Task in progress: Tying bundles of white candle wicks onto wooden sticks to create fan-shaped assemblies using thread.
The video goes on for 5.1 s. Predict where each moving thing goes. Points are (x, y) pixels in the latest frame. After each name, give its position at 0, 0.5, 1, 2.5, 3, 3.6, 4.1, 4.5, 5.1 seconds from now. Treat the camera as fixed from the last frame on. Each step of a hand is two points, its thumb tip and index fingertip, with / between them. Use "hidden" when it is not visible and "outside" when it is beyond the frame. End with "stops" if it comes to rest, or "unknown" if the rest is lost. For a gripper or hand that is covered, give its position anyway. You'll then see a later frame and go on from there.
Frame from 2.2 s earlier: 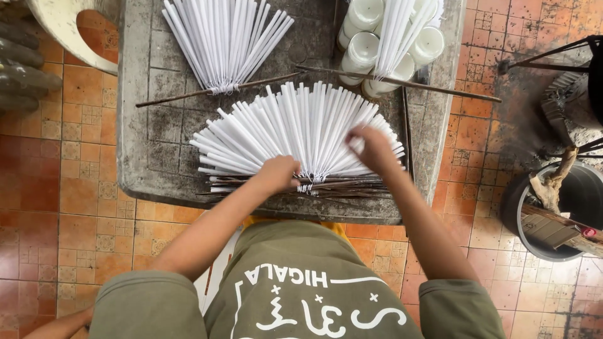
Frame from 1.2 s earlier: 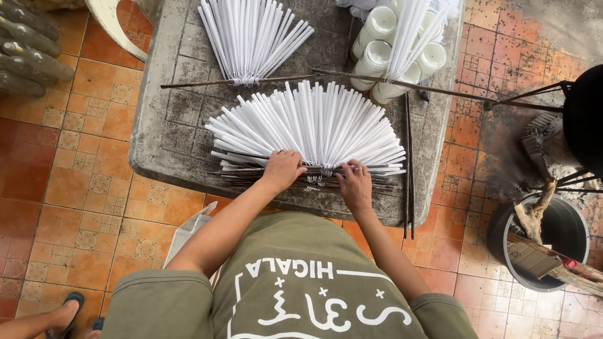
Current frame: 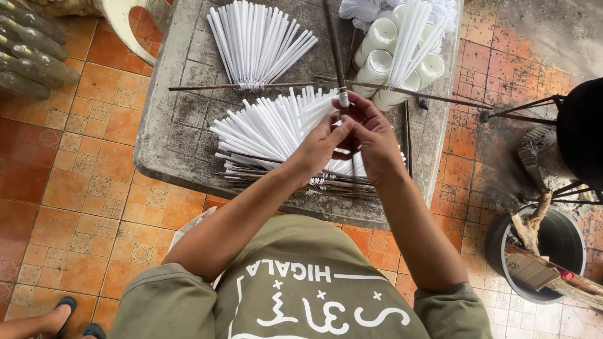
wooden stick with white wicks: (344, 99) (336, 130) (328, 127) (314, 110) (335, 41) (284, 99) (272, 90) (275, 83) (295, 86)
dark wooden stick: hidden hidden hidden (319, 166) (344, 117) (455, 26) (489, 62) (498, 77) (502, 78)
left hand: (354, 120)/(352, 117) (301, 135)/(313, 133) (287, 130)/(282, 138) (301, 120)/(300, 108) (317, 57)/(332, 30) (281, 103)/(278, 95) (275, 90)/(265, 89) (288, 85)/(273, 82) (306, 90)/(297, 84)
right hand: (351, 115)/(354, 93) (316, 149)/(324, 112) (332, 133)/(328, 140) (329, 174)/(333, 169) (350, 125)/(349, 114) (462, 74)/(467, 69) (480, 95)/(483, 91) (476, 102)/(477, 96) (454, 101)/(450, 91)

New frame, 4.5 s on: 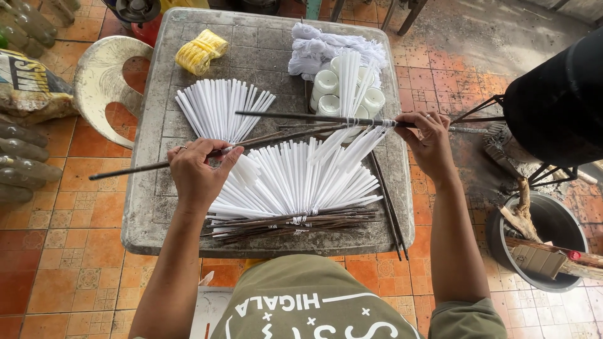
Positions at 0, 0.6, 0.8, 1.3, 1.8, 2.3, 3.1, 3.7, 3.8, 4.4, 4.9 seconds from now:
wooden stick with white wicks: (231, 149) (249, 147) (241, 148) (241, 149) (273, 161) (334, 165) (346, 163) (334, 159) (328, 160) (284, 157) (282, 157)
dark wooden stick: (363, 121) (350, 128) (349, 125) (337, 133) (337, 134) (327, 161) (432, 190) (384, 178) (387, 184) (388, 190) (388, 190)
left hand: (241, 148)/(229, 149) (259, 148)/(250, 145) (248, 150)/(239, 147) (250, 151)/(241, 147) (272, 164)/(262, 166) (334, 172)/(327, 173) (340, 172)/(333, 173) (331, 168)/(323, 170) (325, 168)/(317, 170) (279, 168)/(272, 170) (277, 166)/(271, 168)
right hand: (395, 127)/(395, 122) (378, 130)/(372, 123) (384, 128)/(377, 122) (367, 134)/(363, 123) (362, 146)/(364, 146) (360, 173)/(359, 169) (424, 221)/(428, 223) (391, 205)/(398, 200) (387, 200)/(396, 193) (308, 215)/(312, 211) (322, 216)/(325, 210)

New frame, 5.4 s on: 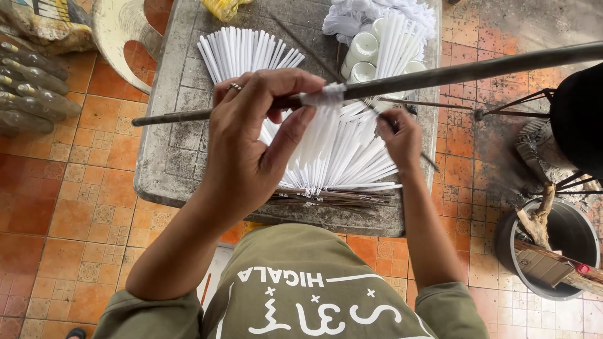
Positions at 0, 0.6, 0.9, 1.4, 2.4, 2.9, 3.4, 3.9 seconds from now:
wooden stick with white wicks: (328, 95) (263, 147) (255, 139) (258, 134) (332, 149) (344, 141) (350, 138) (352, 134)
dark wooden stick: (358, 97) (363, 72) (367, 86) (360, 101) (306, 134) (428, 186) (430, 190) (425, 159)
left hand: (311, 108)/(316, 91) (262, 151)/(248, 148) (251, 141)/(240, 143) (259, 135)/(244, 137) (321, 155)/(318, 151) (328, 150)/(325, 145) (335, 144)/(330, 142) (339, 140)/(334, 140)
right hand: (380, 122)/(381, 115) (413, 95)/(417, 92) (411, 97)/(417, 93) (401, 102)/(404, 98) (341, 158)/(340, 154) (451, 207)/(452, 201) (431, 212)/(434, 208) (423, 185)/(430, 181)

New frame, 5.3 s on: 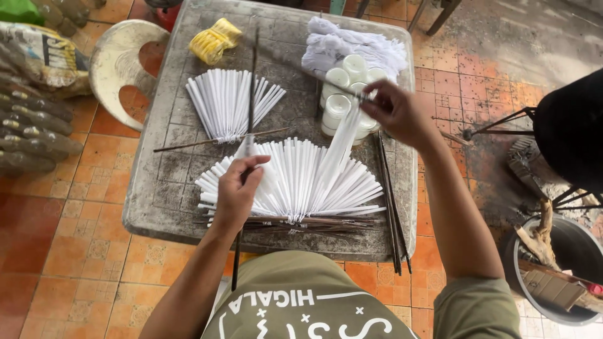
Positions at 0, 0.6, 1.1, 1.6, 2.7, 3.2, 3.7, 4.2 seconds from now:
wooden stick with white wicks: (360, 96) (293, 166) (285, 167) (283, 168) (288, 166) (289, 171) (345, 158) (369, 142)
wooden stick with white wicks: (250, 143) (259, 140) (266, 148) (274, 154) (256, 149) (260, 153) (249, 183) (257, 188)
left hand: (262, 173)/(269, 163) (274, 178)/(272, 172) (268, 183)/(268, 181) (273, 190)/(276, 180) (268, 187)/(267, 173) (271, 187)/(270, 176) (238, 190)/(244, 186) (246, 192)/(251, 188)
right hand: (364, 110)/(365, 98) (307, 179)/(304, 168) (302, 182)/(294, 170) (279, 185)/(276, 178) (285, 182)/(283, 178) (304, 171)/(303, 160) (342, 139)/(356, 156) (369, 128)/(381, 148)

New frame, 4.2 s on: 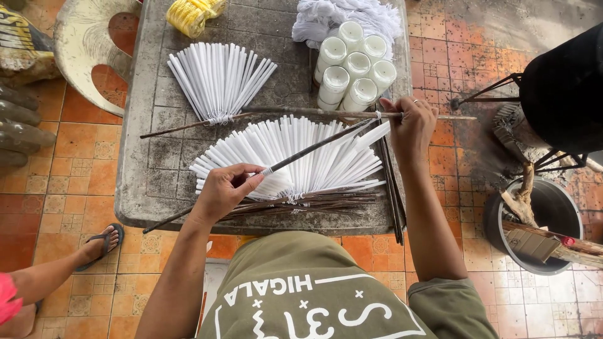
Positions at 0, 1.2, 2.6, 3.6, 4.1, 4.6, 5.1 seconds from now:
wooden stick with white wicks: (377, 115) (300, 148) (283, 72) (379, 5) (353, 89) (355, 86) (352, 92)
wooden stick with white wicks: (269, 170) (260, 140) (225, 122) (231, 125) stops
left hand: (258, 176)/(262, 170) (250, 154)/(246, 142) (221, 121)/(225, 115) outside (330, 85)/(332, 78) (334, 76)/(341, 71) (277, 199)/(274, 191)
right hand: (380, 99)/(393, 120) (350, 182)/(336, 178) (293, 103)/(289, 100) (399, 11)/outside (361, 92)/(357, 81) (368, 94)/(366, 81) (316, 200)/(317, 189)

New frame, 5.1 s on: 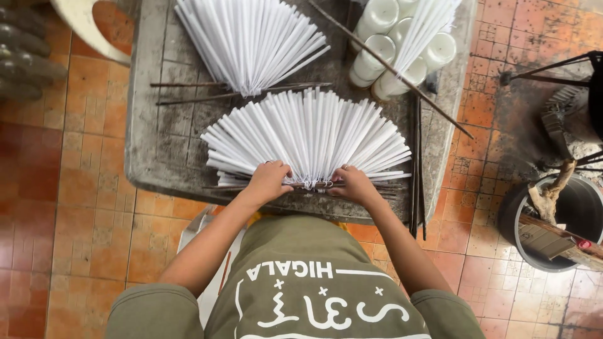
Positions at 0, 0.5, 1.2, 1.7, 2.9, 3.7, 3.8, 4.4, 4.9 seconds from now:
wooden stick with white wicks: (311, 186) (315, 175) (311, 167) (313, 158) (242, 152) (252, 178) (251, 178) (261, 180) (333, 185)
dark wooden stick: hidden hidden hidden (308, 184) (396, 126) (399, 151) (399, 152) (373, 169) (313, 164)
left hand: (291, 188)/(288, 178) (293, 179)/(291, 170) (307, 171)/(311, 166) (303, 161)/(306, 156) (244, 155)/(246, 144) (250, 182)/(242, 175) (249, 180)/(240, 175) (260, 179)/(252, 175) (322, 186)/(314, 181)
right hand: (332, 193)/(335, 182) (339, 184)/(341, 175) (328, 189)/(330, 183) (321, 184)/(320, 183) (432, 171)/(430, 164) (438, 165)/(438, 162) (436, 165)/(438, 163) (411, 179)/(406, 174) (347, 189)/(348, 187)

